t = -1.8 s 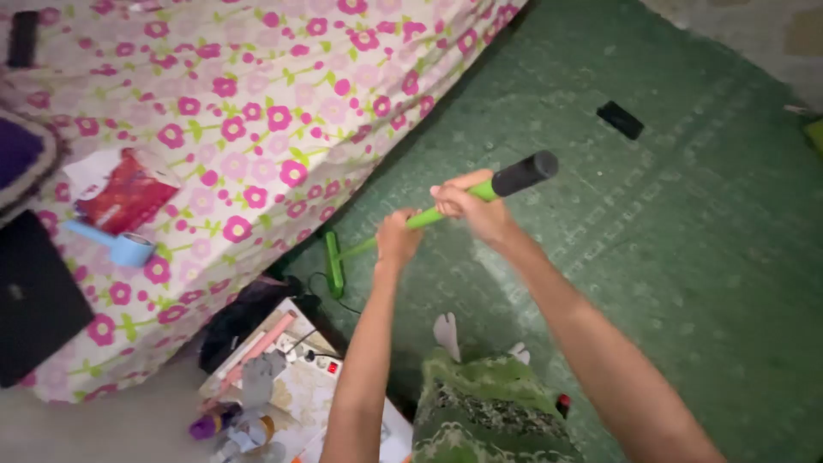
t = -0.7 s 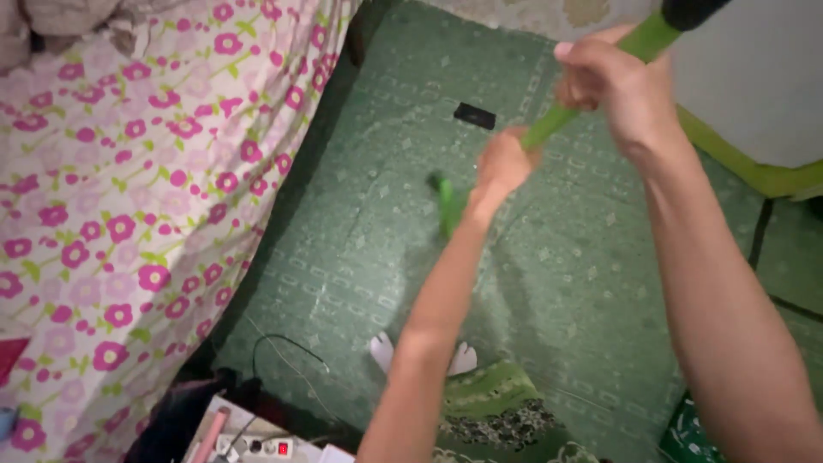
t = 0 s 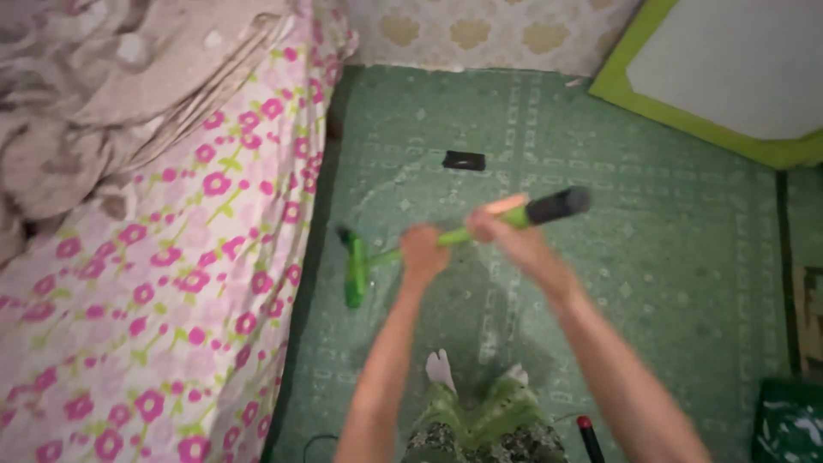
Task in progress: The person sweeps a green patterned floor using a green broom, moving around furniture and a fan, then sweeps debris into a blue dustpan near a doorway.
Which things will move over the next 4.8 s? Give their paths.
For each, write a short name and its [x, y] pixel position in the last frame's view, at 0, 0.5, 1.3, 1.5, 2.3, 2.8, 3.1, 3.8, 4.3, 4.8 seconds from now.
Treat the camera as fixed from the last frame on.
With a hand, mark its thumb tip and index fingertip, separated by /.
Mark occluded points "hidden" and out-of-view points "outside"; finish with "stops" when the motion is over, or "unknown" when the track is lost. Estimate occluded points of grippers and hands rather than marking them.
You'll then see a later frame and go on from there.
green broom with black grip: [445, 239] [651, 150] [573, 11] [473, 41] [664, 18] outside outside outside outside outside
left hand: [442, 244]/[437, 244] [637, 175]/[641, 170] [553, 59]/[542, 65] [463, 73]/[455, 79] [660, 64]/[653, 69] outside/[684, 2] outside outside/[699, 12] outside outside
right hand: [469, 219]/[472, 231] [697, 85]/[690, 100] outside outside outside outside outside outside outside outside

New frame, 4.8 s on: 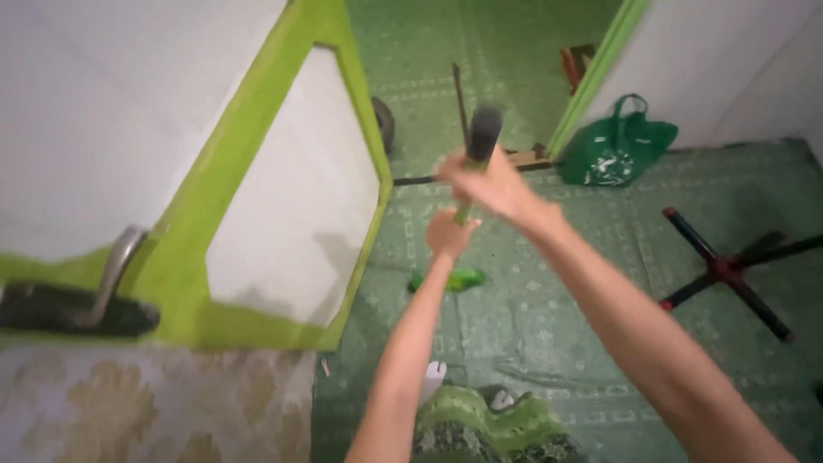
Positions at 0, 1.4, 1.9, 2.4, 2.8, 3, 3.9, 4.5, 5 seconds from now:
green broom with black grip: [463, 212] outside [666, 328] [658, 296] outside outside [737, 297] outside outside
left hand: [478, 223]/[469, 226] outside [643, 335]/[618, 328] [621, 295]/[624, 294] outside outside [681, 295]/[670, 295] outside outside
right hand: [441, 174]/[453, 190] outside [764, 312]/[767, 348] [796, 341]/[781, 351] outside outside outside outside outside

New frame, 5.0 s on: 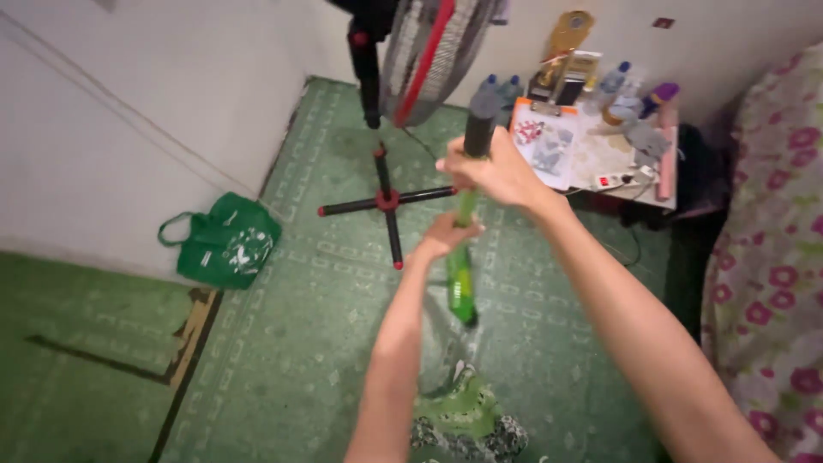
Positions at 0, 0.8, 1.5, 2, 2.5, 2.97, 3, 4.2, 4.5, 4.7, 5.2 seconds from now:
green broom with black grip: [464, 216] [273, 246] [172, 77] [102, 41] [186, 59] [200, 61] [204, 63] [162, 99] [188, 143] [168, 149] [205, 207]
left hand: [482, 229]/[476, 232] [291, 253]/[296, 249] [226, 94]/[226, 102] [100, 47]/[134, 53] [198, 84]/[199, 74] [254, 79]/[255, 66] [257, 78]/[257, 65] [195, 97]/[201, 116] [227, 142]/[230, 142] [169, 114]/[166, 103] [226, 202]/[228, 208]
right hand: [445, 167]/[459, 183] [252, 214]/[272, 228] outside/[83, 28] [53, 30]/[89, 34] [120, 44]/[140, 46] [122, 39]/[144, 43] [135, 48]/[146, 47] [100, 74]/[111, 83] [114, 128]/[132, 130] [138, 142]/[149, 142] [143, 213]/[150, 209]

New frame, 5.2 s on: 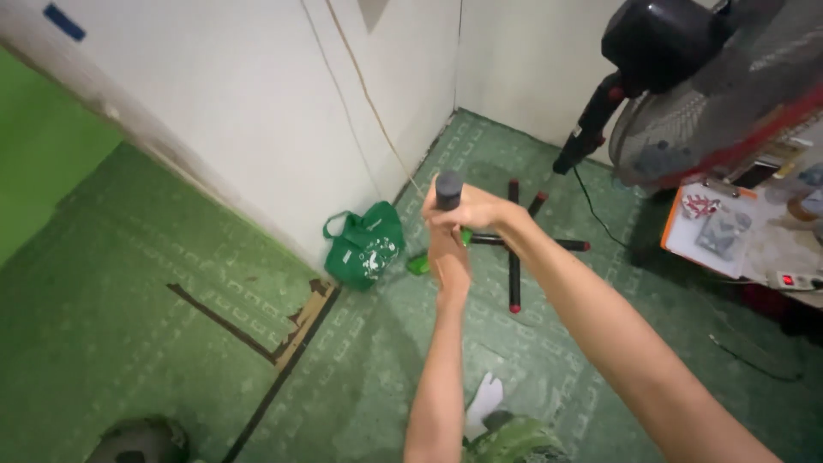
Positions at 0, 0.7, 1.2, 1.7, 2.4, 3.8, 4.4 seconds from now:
green broom with black grip: [451, 229] [510, 291] [445, 341] [601, 365] [459, 330] outside outside
left hand: [453, 225]/[446, 230] [530, 281]/[511, 283] [443, 337]/[440, 339] [602, 353]/[569, 359] [471, 329]/[460, 330] outside [216, 431]/[210, 428]
right hand: [427, 227]/[428, 223] [504, 293]/[535, 313] [464, 339]/[475, 359] [683, 302]/[710, 347] [460, 304]/[475, 328] outside outside

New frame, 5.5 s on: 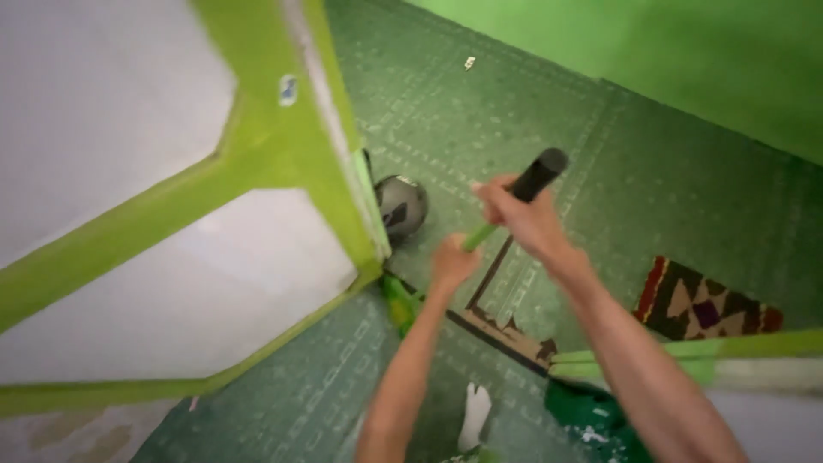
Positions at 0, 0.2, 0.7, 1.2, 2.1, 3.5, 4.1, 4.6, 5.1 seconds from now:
green broom with black grip: [472, 240] [532, 197] [522, 183] [308, 372] outside outside outside outside outside
white door with green trim: [167, 199] [167, 199] [167, 199] [167, 199] [167, 199] [161, 212] [129, 299] [117, 430] outside
left hand: [474, 253]/[473, 250] [530, 205]/[535, 210] [526, 185]/[516, 198] [347, 333]/[338, 353] outside outside outside outside outside
right hand: [477, 192]/[491, 217] [536, 161]/[550, 184] [502, 113]/[531, 148] [217, 333]/[250, 359] outside outside outside outside outside

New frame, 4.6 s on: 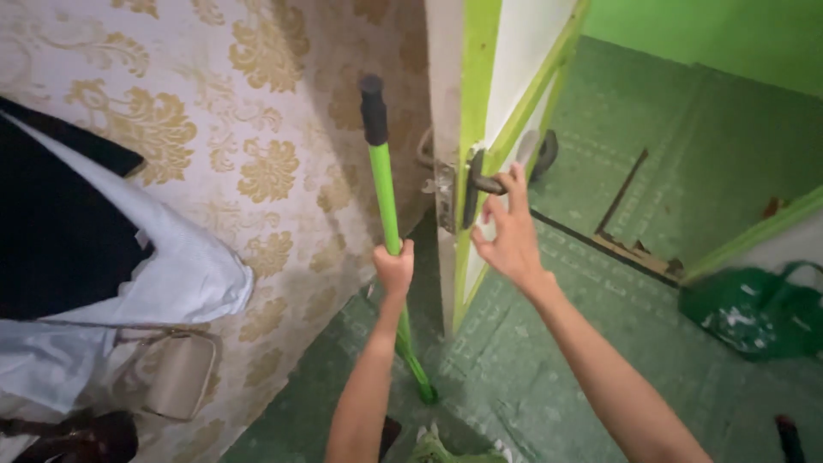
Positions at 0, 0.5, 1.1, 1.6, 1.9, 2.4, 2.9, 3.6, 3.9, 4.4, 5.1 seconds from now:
green broom with black grip: [393, 247] [428, 248] [457, 244] [479, 247] [508, 233] [489, 165] [408, 187] [406, 217] [408, 239] [430, 256] [415, 308]
white door with green trim: [508, 135] [597, 155] [644, 166] [496, 153] stops
left hand: [406, 242]/[399, 251] [446, 243]/[438, 246] [472, 240]/[465, 243] [498, 238]/[489, 258] [520, 229]/[510, 252] [509, 184]/[497, 193] [432, 200]/[434, 204] [419, 234]/[422, 235] [424, 249]/[425, 251] [448, 266]/[439, 260] [433, 310]/[428, 313]
right hand: [474, 229]/[488, 218] [560, 224]/[634, 198] [679, 226]/[766, 211] [531, 206]/[585, 138] [500, 146]/[512, 160] [469, 91]/[476, 90] [369, 179]/[380, 191] [375, 206]/[391, 214] [379, 228]/[396, 237] [404, 203]/[418, 224] [396, 257]/[407, 272]

